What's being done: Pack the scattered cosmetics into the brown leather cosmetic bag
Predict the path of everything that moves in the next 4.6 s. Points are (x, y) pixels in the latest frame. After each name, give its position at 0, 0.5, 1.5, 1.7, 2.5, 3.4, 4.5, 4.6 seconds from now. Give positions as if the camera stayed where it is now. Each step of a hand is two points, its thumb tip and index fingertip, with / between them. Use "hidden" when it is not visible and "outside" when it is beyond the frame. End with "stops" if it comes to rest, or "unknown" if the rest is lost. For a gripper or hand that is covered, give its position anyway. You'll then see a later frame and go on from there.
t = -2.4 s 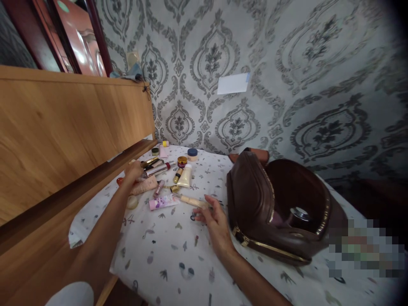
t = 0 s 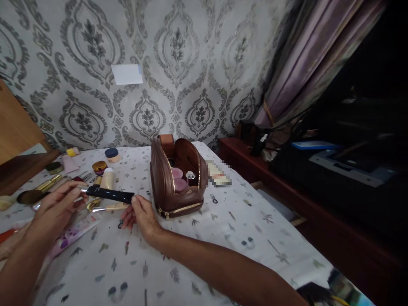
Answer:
slim black tube with silver cap: (108, 194) (106, 187) (162, 148) (182, 150) (188, 152) (190, 158) stops
slim cream tube with silver cap: (112, 207) (114, 207) (114, 208) (122, 207) hidden hidden hidden hidden
left hand: (88, 189)/(87, 185) (82, 181)/(80, 181) (138, 134)/(139, 136) (167, 136)/(168, 139) (178, 137)/(179, 141) (185, 146)/(185, 149) (185, 153)/(189, 149) (185, 152)/(188, 148)

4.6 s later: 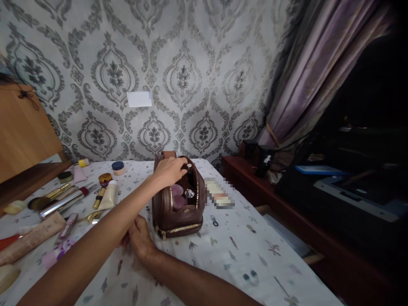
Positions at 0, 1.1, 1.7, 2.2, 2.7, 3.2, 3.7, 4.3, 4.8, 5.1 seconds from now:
slim cream tube with silver cap: hidden (114, 219) (115, 212) (115, 215) (114, 213) (113, 214) (109, 214) (107, 215) (109, 211) (109, 200)
left hand: (184, 170)/(188, 166) (102, 221)/(108, 217) (98, 216)/(98, 218) (99, 214)/(100, 216) (95, 207)/(95, 211) (95, 206)/(93, 211) (92, 207)/(94, 207) (92, 205)/(95, 206) (88, 203)/(91, 202) (86, 195)/(86, 194)
right hand: (123, 209)/(119, 222) (130, 211)/(129, 210) (132, 212)/(135, 206) (129, 213)/(132, 207) (125, 217)/(129, 208) (123, 216)/(128, 213) (123, 215)/(125, 217) (119, 220)/(123, 215) (120, 219)/(129, 209) (121, 221)/(128, 210)

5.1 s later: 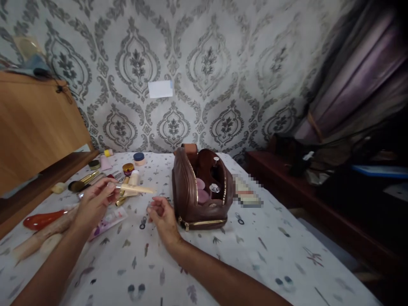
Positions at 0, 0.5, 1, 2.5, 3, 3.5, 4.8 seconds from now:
slim cream tube with silver cap: (137, 189) (173, 166) (214, 166) (214, 177) (217, 176) (213, 176) (214, 174)
left hand: (118, 183)/(117, 182) (152, 154)/(149, 155) (208, 155)/(205, 157) (215, 170)/(212, 168) (215, 171)/(220, 159) (200, 168)/(216, 165) (202, 166)/(216, 164)
right hand: (147, 209)/(153, 200) (148, 210)/(151, 202) (146, 209)/(150, 204) (145, 210)/(149, 206) (145, 209)/(147, 203) (145, 209)/(147, 206) (145, 211)/(148, 210)

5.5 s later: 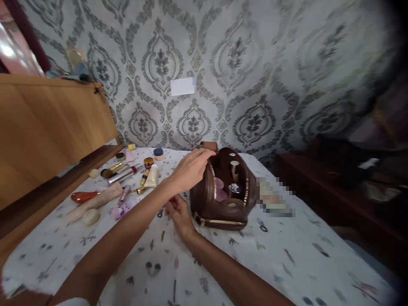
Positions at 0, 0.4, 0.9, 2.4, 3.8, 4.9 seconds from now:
slim white tube with black cap: hidden hidden hidden (140, 181) (152, 193) (155, 192)
left hand: (203, 162)/(216, 158) (165, 177)/(173, 173) (127, 178)/(133, 178) (132, 175)/(132, 174) (142, 180)/(145, 181) (146, 182)/(143, 182)

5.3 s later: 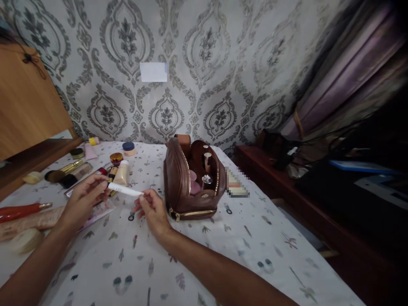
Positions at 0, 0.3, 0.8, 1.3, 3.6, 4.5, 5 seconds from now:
slim white tube with black cap: (125, 190) (123, 185) (147, 160) (201, 157) (210, 163) (211, 164) (213, 168)
left hand: (112, 181)/(108, 181) (108, 177)/(103, 177) (126, 150)/(127, 148) (196, 146)/(193, 147) (209, 171)/(212, 163) (207, 166)/(211, 160) (197, 156)/(210, 148)

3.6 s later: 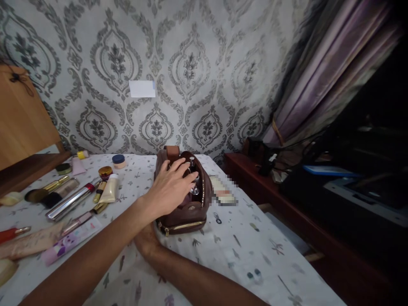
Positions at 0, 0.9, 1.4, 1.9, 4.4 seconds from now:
left hand: (193, 183)/(197, 174) (192, 178)/(196, 172) (183, 169)/(195, 159) (184, 164)/(190, 166) (188, 171)/(190, 172)

